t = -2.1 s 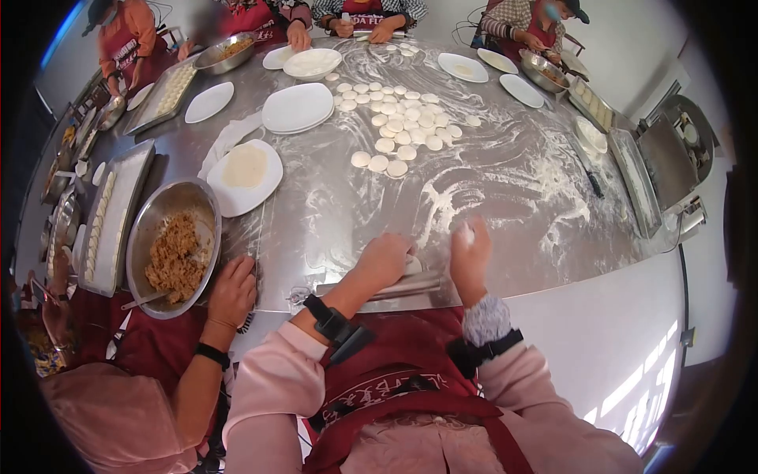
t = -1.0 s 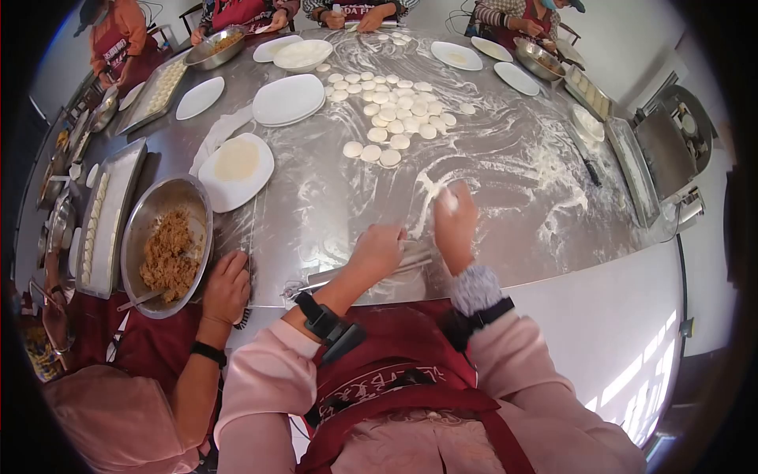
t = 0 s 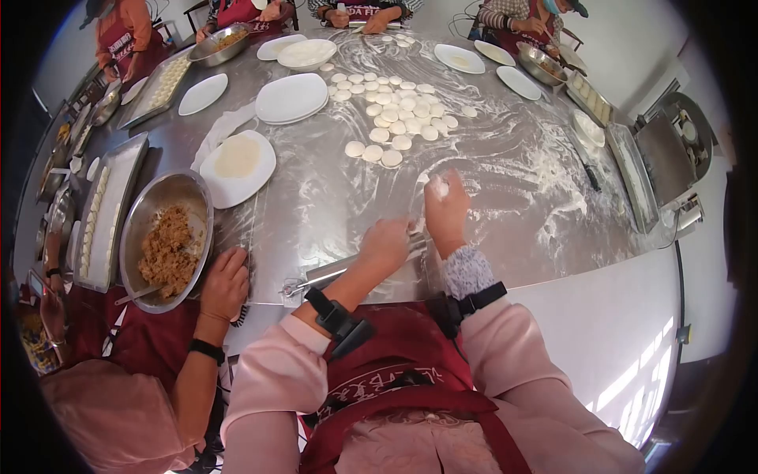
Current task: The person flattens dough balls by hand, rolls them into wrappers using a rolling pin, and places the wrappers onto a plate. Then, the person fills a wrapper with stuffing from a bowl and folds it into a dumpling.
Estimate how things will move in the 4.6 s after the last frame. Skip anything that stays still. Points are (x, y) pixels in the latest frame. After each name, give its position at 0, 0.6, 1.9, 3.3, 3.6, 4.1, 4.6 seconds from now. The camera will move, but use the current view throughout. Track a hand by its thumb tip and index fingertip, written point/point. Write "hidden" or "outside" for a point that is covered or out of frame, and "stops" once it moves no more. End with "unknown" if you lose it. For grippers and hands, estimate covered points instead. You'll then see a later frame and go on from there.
steel rolling pin with handle: (353, 264) (382, 268) (378, 283) stops
round dough wrapper: (405, 258) (405, 252) (399, 256) (238, 157) stops
round dough wrapper: (392, 158) (392, 158) (392, 158) (399, 227) (389, 250) (402, 250) (399, 257)
left hand: (408, 232)/(408, 227) (402, 233)/(405, 227) (390, 243)/(393, 238) (395, 229)/(398, 222) (384, 249)/(388, 239) (401, 240)/(401, 237) (398, 245)/(397, 238)
right hand: (434, 187)/(440, 187) (440, 197)/(446, 194) (455, 229)/(460, 228) (452, 213)/(456, 212) (456, 222)/(459, 224) (447, 209)/(453, 205) (453, 221)/(458, 219)

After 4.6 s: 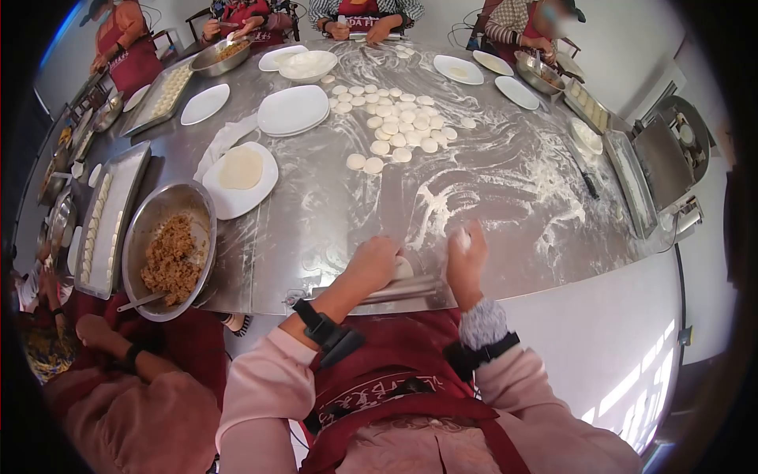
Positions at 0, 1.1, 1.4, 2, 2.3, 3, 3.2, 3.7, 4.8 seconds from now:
steel rolling pin with handle: (381, 289) (385, 279) (383, 291) (387, 282) (384, 292) (366, 276) (383, 285) (383, 288) (369, 296)
round dough wrapper: (400, 268) (409, 268) (403, 266) (408, 262) (404, 266) (403, 273) (404, 260) (403, 263) (343, 220)
left hand: (399, 256)/(398, 250) (403, 255)/(403, 254) (395, 252)/(397, 250) (401, 252)/(402, 249) (398, 250)/(398, 245) (398, 248)/(399, 243) (397, 248)/(401, 242) (395, 251)/(398, 246) (331, 211)/(328, 200)
right hand: (453, 232)/(457, 231) (442, 215)/(449, 213) (452, 235)/(457, 233) (445, 217)/(450, 215) (453, 238)/(457, 237) (435, 200)/(443, 197) (450, 222)/(455, 220) (450, 232)/(456, 231) (456, 240)/(459, 240)

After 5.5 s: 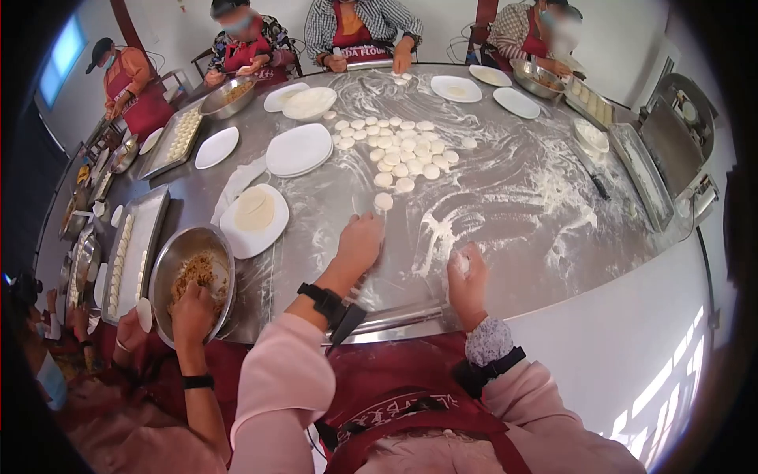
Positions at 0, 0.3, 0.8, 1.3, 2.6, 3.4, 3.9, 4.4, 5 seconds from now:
steel rolling pin with handle: (391, 319) (384, 320) (375, 306) (369, 301) (392, 323) (378, 303) (372, 305) (369, 305) (390, 307)
round dough wrapper: (361, 218) (371, 288) (410, 281) hidden (415, 285) (415, 298) (413, 301) (410, 302) (413, 290)
left hand: (375, 236)/(377, 229) (373, 286)/(370, 277) (414, 283)/(409, 279) (410, 271)/(406, 267) (406, 281)/(405, 275) (413, 278)/(415, 275) (415, 273)/(415, 269) (405, 274)/(409, 271) (402, 276)/(404, 273)
right hand: (452, 257)/(456, 257) (454, 259)/(458, 257) (437, 234)/(444, 234) (427, 219)/(436, 216) (457, 266)/(461, 265) (435, 232)/(441, 230) (434, 227)/(442, 223) (435, 230)/(441, 227) (443, 240)/(449, 236)

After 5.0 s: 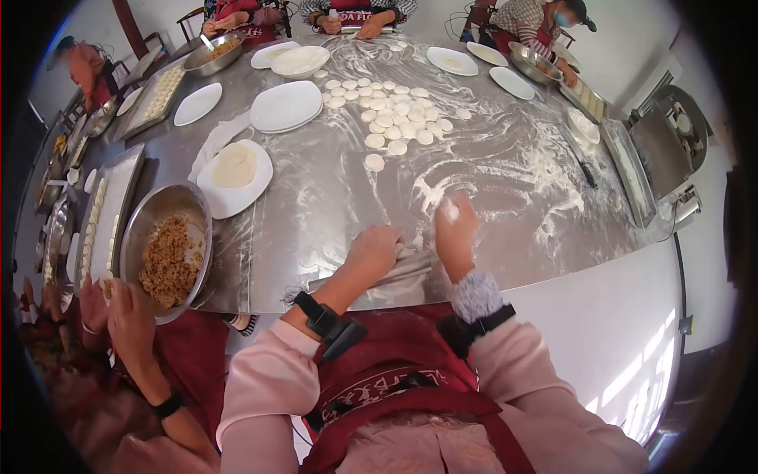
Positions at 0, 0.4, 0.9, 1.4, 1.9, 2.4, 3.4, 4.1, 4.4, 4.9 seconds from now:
steel rolling pin with handle: (381, 274) (363, 271) (361, 275) (372, 285) (386, 284) (387, 298) (385, 283) (386, 275) (361, 271) (361, 270)
round dough wrapper: (403, 257) (395, 274) (400, 275) (233, 168) stops
round dough wrapper: (374, 162) (374, 162) (374, 162) (374, 162) (373, 165) (398, 267) (410, 264) (411, 251) (405, 269) (406, 269)
left hand: (394, 240)/(396, 238) (397, 236)/(395, 232) (399, 244)/(397, 237) (268, 177)/(253, 162) (381, 184)/(381, 180) (397, 257)/(398, 256) (402, 260)/(399, 255) (404, 242)/(402, 238) (409, 243)/(408, 237) (405, 235)/(404, 233)
right hand: (441, 205)/(446, 201) (435, 191)/(442, 183) (438, 199)/(445, 197) (452, 225)/(455, 226) (450, 224)/(453, 224) (463, 234)/(466, 228) (449, 224)/(455, 220) (443, 209)/(448, 205) (432, 192)/(439, 189) (435, 189)/(442, 188)

